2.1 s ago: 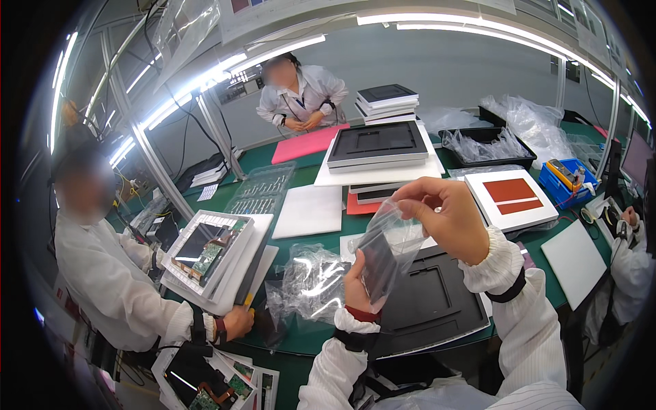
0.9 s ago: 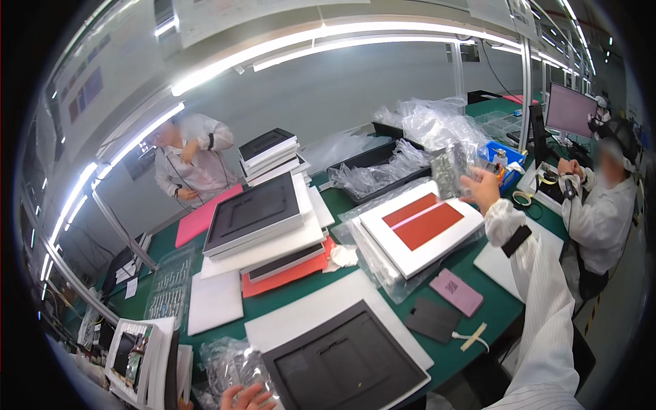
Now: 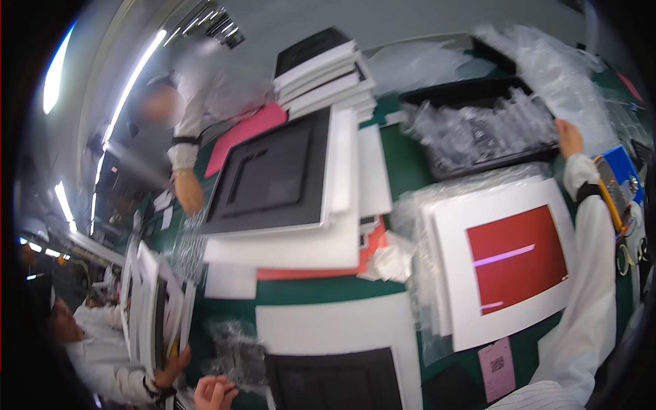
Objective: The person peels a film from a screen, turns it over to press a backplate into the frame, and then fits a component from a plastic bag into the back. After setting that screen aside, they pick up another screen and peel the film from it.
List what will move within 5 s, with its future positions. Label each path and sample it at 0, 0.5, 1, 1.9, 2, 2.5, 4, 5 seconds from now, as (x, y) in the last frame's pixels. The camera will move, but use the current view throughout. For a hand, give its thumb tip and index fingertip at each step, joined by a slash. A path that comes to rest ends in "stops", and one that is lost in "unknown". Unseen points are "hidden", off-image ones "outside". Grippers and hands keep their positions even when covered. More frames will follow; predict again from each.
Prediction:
white-framed blue screen with black back: (333, 383) (333, 383) (347, 380) (335, 395) (326, 395) outside (597, 306) (585, 356)
clear protective film: hidden hidden hidden hidden hidden hidden (300, 400) outside
left hand: (222, 383)/(219, 375) (237, 381)/(235, 374) (295, 395)/(294, 384) outside/(295, 408) outside outside (277, 396)/(270, 381) outside
right hand: (561, 118)/(564, 122) (567, 169)/(562, 156) (419, 398)/(430, 386) outside outside outside (623, 328)/(620, 318) outside

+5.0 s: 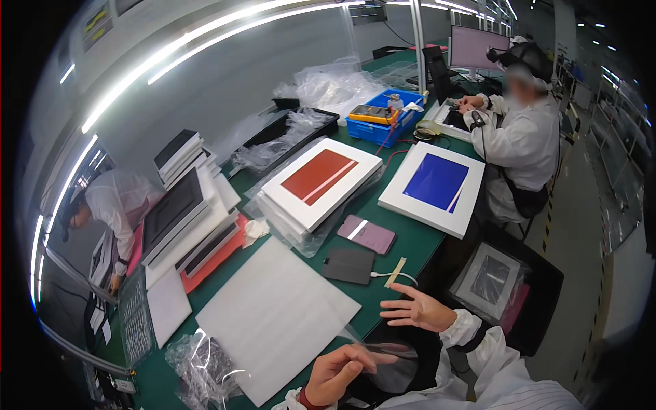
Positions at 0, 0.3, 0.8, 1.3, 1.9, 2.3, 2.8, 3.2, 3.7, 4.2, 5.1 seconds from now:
clear protective film: (381, 359) (433, 271) (445, 176) (437, 184) (437, 179) (437, 177) (435, 182) (441, 183) stops
left hand: (359, 363)/(370, 364) (418, 300)/(431, 307) (389, 204)/(402, 213) (403, 216)/(396, 215) (434, 224)/(419, 209) (439, 227)/(423, 213) (440, 234)/(425, 218) (362, 281)/(347, 275) (239, 402)/(220, 408) (237, 404)/(217, 406) outside
right hand: (417, 308)/(393, 287) (437, 279)/(409, 280) (469, 182)/(465, 184) (461, 175)/(458, 175) (460, 172)/(457, 172) (459, 170)/(457, 164) (445, 199)/(438, 175) (451, 188)/(449, 166) (324, 304)/(319, 298) (264, 371)/(272, 366) (227, 349)/(225, 348)

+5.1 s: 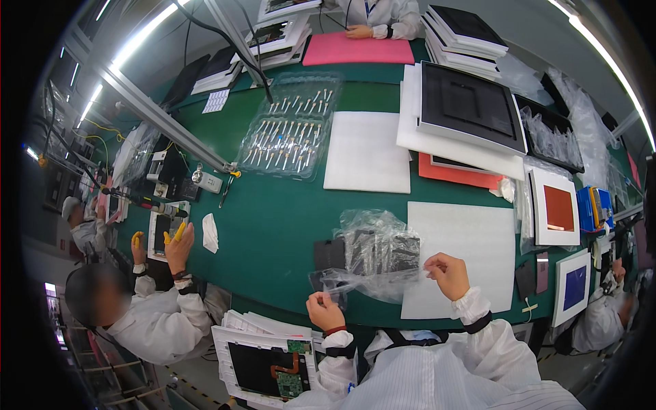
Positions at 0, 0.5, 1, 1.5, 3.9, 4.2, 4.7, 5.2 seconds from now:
clear protective film: (374, 284) (412, 273) (393, 289) (400, 293) (583, 171) (560, 188) (555, 205) (550, 207)
left hand: (326, 294)/(325, 296) (344, 295)/(329, 291) (356, 266)/(359, 264) (366, 270)/(368, 251) (468, 301)/(462, 294) (461, 303)/(455, 296) stops
right hand: (433, 267)/(430, 264) (460, 259)/(453, 257) (428, 283)/(423, 278) (414, 300)/(402, 291) (596, 168)/(598, 165) (573, 190)/(573, 186) (566, 226)/(564, 221) (563, 237)/(559, 232)

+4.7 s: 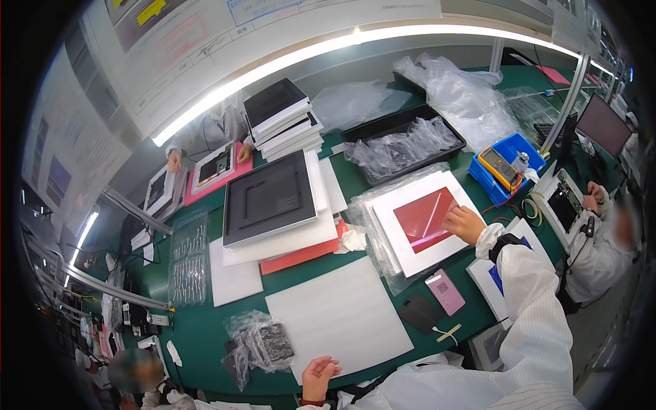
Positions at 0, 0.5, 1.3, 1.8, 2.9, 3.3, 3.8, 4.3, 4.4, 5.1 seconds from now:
white-framed gray screen with black back: (269, 197) (269, 197) (265, 200) (262, 204) (341, 330) stops
flat black backplate: (421, 314) (421, 314) (421, 314) (421, 314) (421, 314) (421, 314) (419, 308) (403, 297) (398, 297) (339, 369)
left hand: (331, 363)/(329, 358) (331, 368)/(328, 360) (236, 252)/(234, 250) (223, 259)/(235, 260) (311, 391)/(307, 385) (322, 396)/(321, 391) (417, 319)/(406, 317) (406, 309)/(403, 305) (398, 311)/(396, 304) (337, 367)/(328, 350)
right hand: (454, 228)/(448, 225) (463, 237)/(456, 235) (320, 205)/(327, 211) (325, 226)/(329, 220) (409, 339)/(411, 330) (437, 330)/(443, 322) (428, 327)/(434, 324) (431, 324)/(433, 322) (433, 325)/(434, 321) (344, 349)/(337, 341)

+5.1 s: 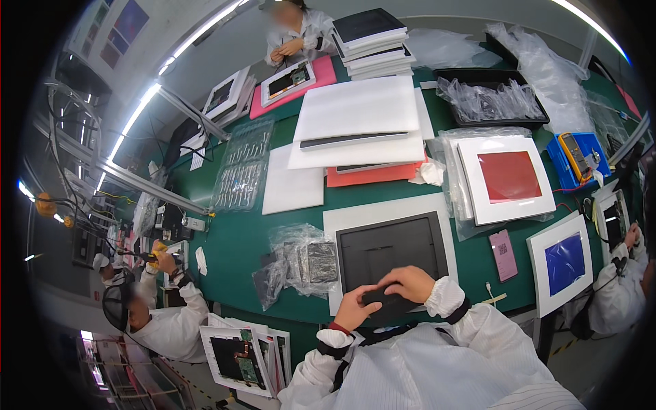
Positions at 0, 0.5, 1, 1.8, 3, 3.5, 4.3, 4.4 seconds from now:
flat black backplate: (387, 304) (380, 270) stops
left hand: (381, 303)/(376, 283) (383, 287)/(370, 272) (375, 296)/(364, 269) (377, 296)/(367, 265) (374, 294)/(361, 272) (377, 290)/(359, 266) (350, 294)/(343, 292) (350, 294)/(343, 292)
right hand: (396, 285)/(391, 274) (397, 278)/(402, 266) (391, 288)/(393, 266) (396, 286)/(397, 262) (401, 288)/(405, 266) (397, 286)/(403, 265) (451, 274)/(456, 271) (451, 273)/(456, 271)

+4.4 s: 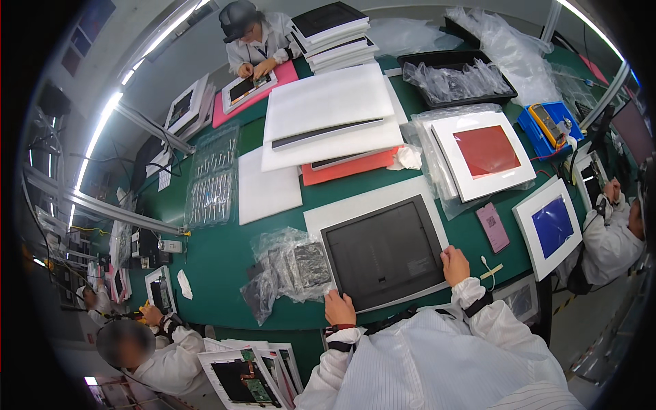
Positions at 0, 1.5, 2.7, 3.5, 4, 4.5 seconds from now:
white-framed gray screen with black back: (384, 252) (382, 224) (385, 255) (391, 254) stops
flat black backplate: (376, 262) (376, 221) hidden hidden hidden hidden
left hand: (345, 293)/(338, 292) (294, 287)/(280, 270) (329, 263)/(325, 262) (215, 338)/(207, 326) unknown
right hand: (444, 254)/(448, 251) (445, 198)/(442, 187) (430, 216)/(433, 214) (430, 266)/(427, 255) (427, 273)/(423, 262) (425, 274)/(421, 264)

